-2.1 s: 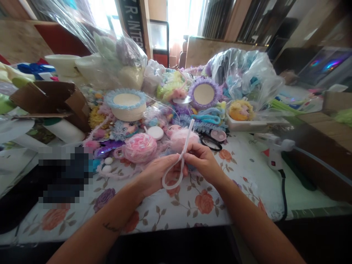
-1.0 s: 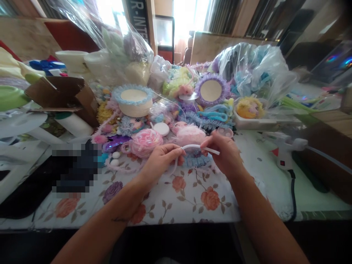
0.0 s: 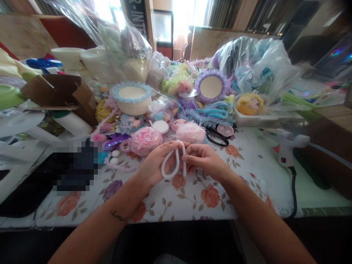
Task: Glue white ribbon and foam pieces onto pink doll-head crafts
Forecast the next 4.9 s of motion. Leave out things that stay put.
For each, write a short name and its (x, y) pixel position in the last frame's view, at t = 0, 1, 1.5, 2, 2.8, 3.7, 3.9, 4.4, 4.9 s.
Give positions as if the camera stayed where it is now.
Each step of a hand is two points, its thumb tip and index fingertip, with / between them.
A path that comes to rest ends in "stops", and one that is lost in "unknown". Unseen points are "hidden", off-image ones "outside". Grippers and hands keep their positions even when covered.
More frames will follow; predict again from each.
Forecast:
white fuzzy ribbon strip: (179, 149) (179, 157) (184, 153) (182, 154) (182, 162) (195, 143) (197, 140) (188, 151) (179, 159)
left hand: (181, 143)/(185, 145) (187, 153)/(186, 158) (187, 148)/(186, 149) (186, 146)/(185, 148) (189, 156)/(185, 166) (185, 151)/(181, 160) (185, 150)/(182, 161) (186, 147)/(190, 150) (189, 151)/(186, 160)
right hand: (181, 157)/(187, 160) (188, 148)/(191, 155) (185, 152)/(187, 157) (185, 153)/(187, 151) (184, 156)/(185, 158) (201, 136)/(203, 140) (204, 133)/(205, 137) (195, 142)/(196, 147) (186, 150)/(187, 154)

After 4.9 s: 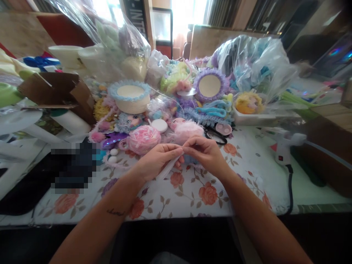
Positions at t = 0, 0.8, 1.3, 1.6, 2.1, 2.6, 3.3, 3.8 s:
white fuzzy ribbon strip: (177, 157) (182, 157) (186, 140) (189, 145) (186, 148) (182, 147) (186, 150) (177, 136)
left hand: (187, 149)/(184, 158) (189, 153)/(183, 161) (186, 146)/(184, 156) (189, 152)/(188, 161) (189, 153)/(188, 141) (182, 147)/(181, 152) (184, 150)/(181, 156) (178, 138)/(171, 145)
right hand: (184, 148)/(184, 152) (185, 148)/(187, 154) (192, 136)/(193, 140) (194, 136)/(194, 143) (187, 144)/(189, 144) (183, 149)/(185, 153) (208, 141)/(208, 145) (224, 126)/(225, 126)

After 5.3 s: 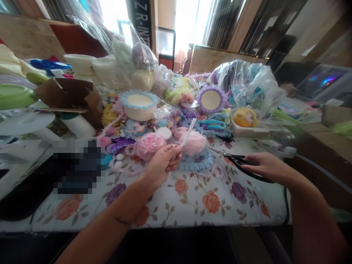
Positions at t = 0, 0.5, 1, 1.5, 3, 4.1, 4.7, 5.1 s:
white fuzzy ribbon strip: (183, 143) (185, 148) (188, 150) (192, 152) (186, 144) (180, 163) (179, 153) (194, 152)
black-handled scissors: (235, 159) (207, 171) (207, 168) (211, 173) (235, 162) (230, 153) (235, 157) (235, 157)
left hand: (185, 148)/(178, 154) (187, 151)/(182, 157) (189, 154)/(183, 158) (191, 157)/(185, 160) (190, 148)/(185, 152) (186, 159)/(189, 146) (184, 145)/(184, 140) (192, 151)/(198, 149)
right hand: (237, 164)/(245, 169) (211, 181)/(220, 182) (210, 178)/(219, 181) (211, 183)/(217, 187) (237, 167)/(241, 169) (224, 138)/(224, 139) (185, 166)/(186, 162) (191, 159)/(192, 163)

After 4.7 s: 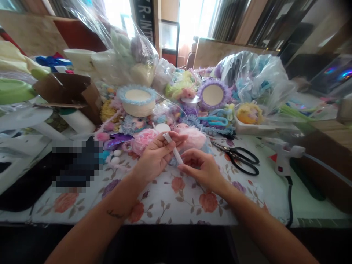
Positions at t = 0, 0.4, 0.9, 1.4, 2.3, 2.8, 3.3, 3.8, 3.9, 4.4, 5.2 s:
white fuzzy ribbon strip: (174, 150) (191, 150) (198, 149) (196, 150) (197, 148) (193, 151) (194, 156) (198, 166) (201, 165) (199, 151) (194, 150)
left hand: (180, 141)/(180, 137) (187, 148)/(195, 146) (190, 152)/(188, 155) (185, 148)/(183, 154) (188, 153)/(184, 158) (187, 155)/(182, 158) (187, 155)/(188, 162) (189, 154)/(187, 158) (189, 154)/(187, 159) (188, 155)/(190, 154) (186, 152)/(187, 154)
right hand: (180, 164)/(183, 159) (187, 157)/(188, 161) (191, 151)/(190, 153) (193, 149)/(186, 156) (190, 154)/(190, 158) (189, 155)/(189, 160) (189, 155)/(194, 168) (194, 156)/(190, 155) (193, 157)/(191, 159) (189, 153)/(191, 161) (192, 150)/(192, 158)

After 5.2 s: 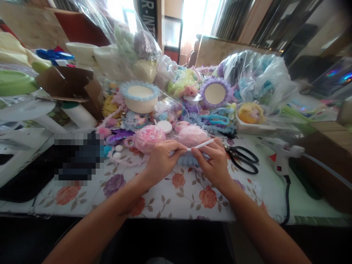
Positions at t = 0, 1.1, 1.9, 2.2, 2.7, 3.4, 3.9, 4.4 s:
white fuzzy ribbon strip: (195, 147) (194, 147) (192, 149) (194, 147) (191, 150) (188, 147) stops
left hand: (187, 149)/(189, 151) (187, 152)/(188, 153) (188, 153)/(191, 145) (187, 153)/(192, 150) (189, 149)/(186, 156) stops
right hand: (194, 147)/(193, 155) (192, 148)/(193, 158) (192, 150)/(192, 155) (190, 148)/(197, 161) (193, 150)/(187, 150) (189, 151)/(186, 152) (190, 148)/(193, 159) (193, 152)/(188, 153)

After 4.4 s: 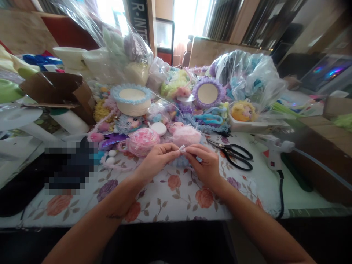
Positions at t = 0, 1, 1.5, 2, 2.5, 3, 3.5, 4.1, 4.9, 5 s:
white fuzzy ribbon strip: (183, 149) (180, 150) (182, 154) (181, 151) (183, 154) (182, 151) (184, 150) (189, 145) (185, 151) (184, 152)
left hand: (183, 152)/(180, 159) (182, 153)/(183, 157) (180, 155)/(181, 161) (182, 151)/(182, 157) (181, 155)/(182, 161) (182, 154)/(182, 158) (186, 154)/(181, 166) (185, 152)/(181, 158) (185, 156)/(190, 151) (185, 155)/(189, 158)
right hand: (186, 153)/(182, 155) (186, 154)/(180, 152) (183, 153)/(187, 161) (185, 154)/(180, 155) (183, 152)/(188, 159) (183, 152)/(184, 156) (187, 149)/(188, 155) (200, 137)/(202, 144) (187, 147)/(188, 153) (185, 150)/(186, 155)

